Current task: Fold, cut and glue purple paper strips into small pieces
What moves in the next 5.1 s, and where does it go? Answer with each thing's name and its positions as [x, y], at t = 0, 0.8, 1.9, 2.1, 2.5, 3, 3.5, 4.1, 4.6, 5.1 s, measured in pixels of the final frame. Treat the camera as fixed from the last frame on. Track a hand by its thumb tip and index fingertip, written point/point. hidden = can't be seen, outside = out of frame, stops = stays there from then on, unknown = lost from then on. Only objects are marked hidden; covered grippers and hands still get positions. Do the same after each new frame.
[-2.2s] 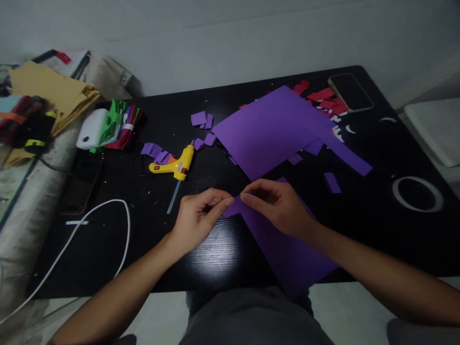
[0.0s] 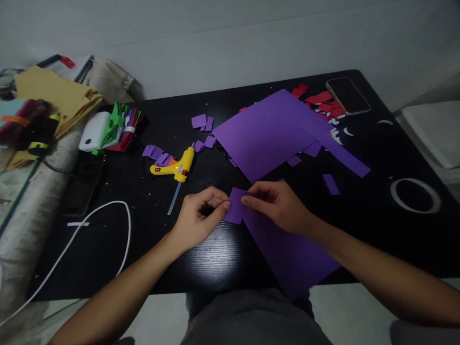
small folded purple paper strip: [236, 206] [239, 219] [239, 208] [239, 206] [239, 212] [247, 214] [233, 219] [230, 216] [242, 185] [262, 167]
left hand: [230, 203]/[229, 207] [230, 204]/[227, 214] [232, 207]/[233, 204] [231, 205]/[231, 201] [230, 199]/[229, 196] [233, 208]/[235, 199] [232, 204]/[235, 199] [238, 211]/[244, 207] [210, 165]/[213, 163] [229, 155]/[224, 141]
right hand: [238, 200]/[244, 205] [238, 210]/[243, 212] [241, 202]/[234, 199] [243, 198]/[233, 192] [244, 201]/[233, 201] [239, 199]/[237, 195] [247, 188]/[245, 200] [246, 215]/[241, 219] [249, 191]/[249, 188] [261, 159]/[266, 163]

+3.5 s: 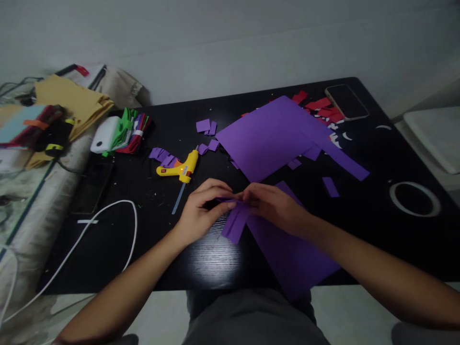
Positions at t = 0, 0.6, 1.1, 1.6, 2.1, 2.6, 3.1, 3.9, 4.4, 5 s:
small folded purple paper strip: [235, 218] [232, 215] [244, 185] [263, 169] [264, 168] [263, 168] [271, 158] [261, 167] [258, 169] [259, 174]
black-handled scissors: hidden hidden hidden hidden [228, 161] [210, 179] [216, 159] [225, 191] stops
large purple paper sheet: [267, 138] [267, 138] [267, 138] [276, 134] [270, 134] stops
left hand: [234, 204]/[237, 199] [240, 210]/[245, 206] [213, 167]/[216, 165] [231, 157]/[226, 144] [229, 177]/[218, 163] [204, 201]/[192, 203] [216, 194]/[204, 188] [209, 205]/[202, 204] [207, 209]/[203, 207] [210, 204]/[205, 203]
right hand: [248, 189]/[247, 200] [247, 214]/[243, 218] [250, 192]/[250, 189] [263, 161]/[267, 166] [262, 161]/[268, 164] [263, 164]/[263, 167] [265, 165]/[264, 166] [258, 178]/[259, 171] [255, 181]/[256, 176] [259, 184]/[260, 179]

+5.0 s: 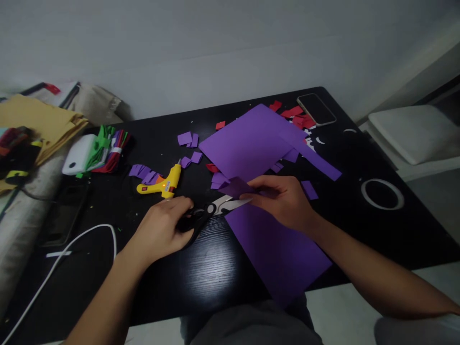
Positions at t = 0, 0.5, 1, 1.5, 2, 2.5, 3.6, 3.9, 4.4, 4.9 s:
small folded purple paper strip: [239, 188] [239, 194] [240, 196] [242, 196] [244, 197] [234, 188] [233, 179] [241, 165] [235, 168] [213, 208]
black-handled scissors: [211, 209] [208, 211] [208, 212] [208, 210] [209, 209] [210, 209] [198, 190] [201, 191] [198, 186] [169, 177]
left hand: [195, 220]/[190, 220] [192, 219]/[191, 216] [195, 219]/[190, 219] [196, 220]/[189, 220] [196, 220]/[189, 222] [198, 221]/[188, 228] [203, 215]/[187, 217] [202, 214]/[185, 220] [202, 212]/[189, 217] [203, 209]/[193, 205]
right hand: [239, 197]/[240, 192] [239, 204]/[240, 195] [239, 204]/[238, 197] [238, 203]/[237, 195] [239, 202]/[237, 195] [238, 200]/[237, 194] [247, 186]/[249, 176] [249, 181]/[254, 171] [249, 181]/[249, 170] [229, 216]/[225, 197]

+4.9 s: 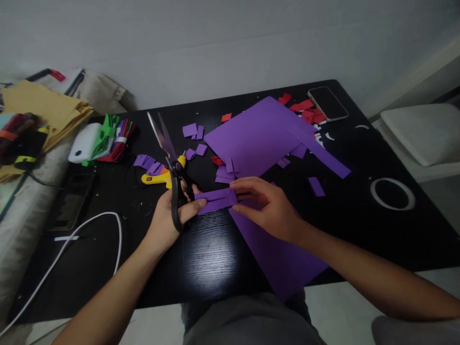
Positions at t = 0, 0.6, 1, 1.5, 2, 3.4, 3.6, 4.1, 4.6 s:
small folded purple paper strip: [217, 200] [219, 203] [219, 206] [219, 205] [221, 207] [224, 215] [220, 215] [253, 158] [245, 165]
black-handled scissors: [174, 167] [186, 171] [190, 175] [188, 173] [192, 179] [203, 187] [198, 176] [209, 180] [221, 193]
left hand: [207, 201]/[197, 196] [212, 205]/[203, 201] [214, 206]/[206, 202] [212, 204]/[204, 200] [217, 208]/[208, 203] [224, 213]/[208, 204] [218, 205]/[204, 200] [210, 206]/[191, 211] [215, 214]/[202, 213]
right hand: [233, 209]/[230, 189] [232, 204]/[228, 189] [229, 217]/[231, 193] [234, 205]/[229, 191] [232, 209]/[231, 194] [227, 219]/[226, 205] [229, 213]/[228, 202] [258, 167]/[263, 162] [253, 174]/[258, 166]

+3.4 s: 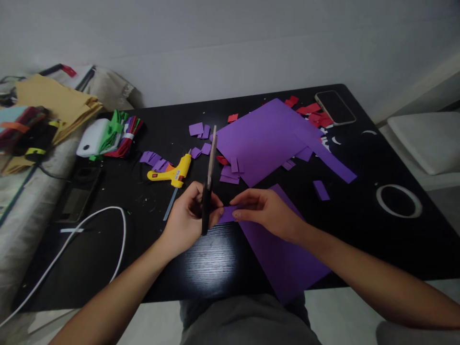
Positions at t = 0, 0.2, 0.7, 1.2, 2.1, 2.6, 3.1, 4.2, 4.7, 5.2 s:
small folded purple paper strip: [229, 214] [224, 214] [260, 159] [251, 165] [252, 169] [251, 170] [256, 175] stops
black-handled scissors: [208, 185] [204, 174] [214, 179] [226, 192] [227, 194] [226, 194] [226, 191] [228, 195] stops
left hand: [229, 212]/[213, 203] [224, 204]/[209, 198] [214, 205]/[196, 209] [219, 213]/[206, 211] [214, 212]/[207, 215] [216, 212]/[208, 217] [216, 214]/[206, 221] [216, 217]/[208, 217] stops
right hand: [231, 218]/[230, 205] [234, 212]/[233, 202] [264, 168]/[270, 163] [260, 175]/[264, 167] [263, 175]/[263, 169] [262, 175]/[264, 169] [260, 176]/[263, 169] [263, 175]/[266, 169] stops

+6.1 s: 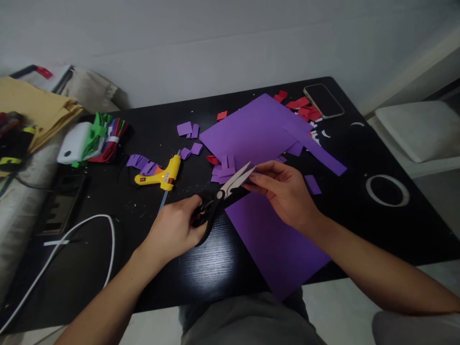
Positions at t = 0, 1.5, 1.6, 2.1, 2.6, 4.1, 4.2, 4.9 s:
small folded purple paper strip: [247, 174] [247, 177] [247, 177] [247, 177] [245, 176] [225, 211] stops
black-handled scissors: [219, 195] [218, 194] [219, 194] [218, 193] [211, 187] [187, 181] [190, 182] [193, 184]
left hand: [205, 216]/[197, 218] [204, 214]/[196, 218] [204, 213]/[196, 217] [205, 213]/[196, 218] [206, 212]/[193, 220] [225, 216]/[208, 204] [226, 217]/[209, 204] [224, 212]/[208, 206]
right hand: [251, 174]/[255, 171] [251, 174]/[254, 171] [249, 175]/[253, 170] [249, 175]/[254, 171] [250, 175]/[252, 164] [224, 224]/[223, 206] [224, 220]/[223, 202] [226, 210]/[230, 197]

